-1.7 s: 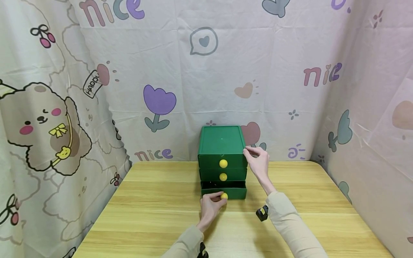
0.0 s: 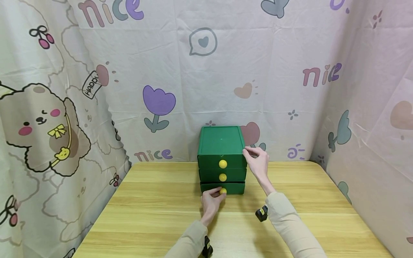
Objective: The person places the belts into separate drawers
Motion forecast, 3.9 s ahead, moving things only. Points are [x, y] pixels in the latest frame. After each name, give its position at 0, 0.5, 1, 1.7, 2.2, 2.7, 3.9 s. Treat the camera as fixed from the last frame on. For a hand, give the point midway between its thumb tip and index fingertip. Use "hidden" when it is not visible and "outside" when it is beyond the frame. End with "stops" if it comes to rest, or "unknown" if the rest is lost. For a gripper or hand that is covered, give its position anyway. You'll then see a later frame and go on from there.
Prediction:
left hand: [221, 193] [220, 192] [220, 191] [221, 190] [220, 191] [217, 191] [173, 183]
right hand: [241, 149] [241, 150] [241, 149] [241, 149] [241, 149] [241, 149] [257, 180]

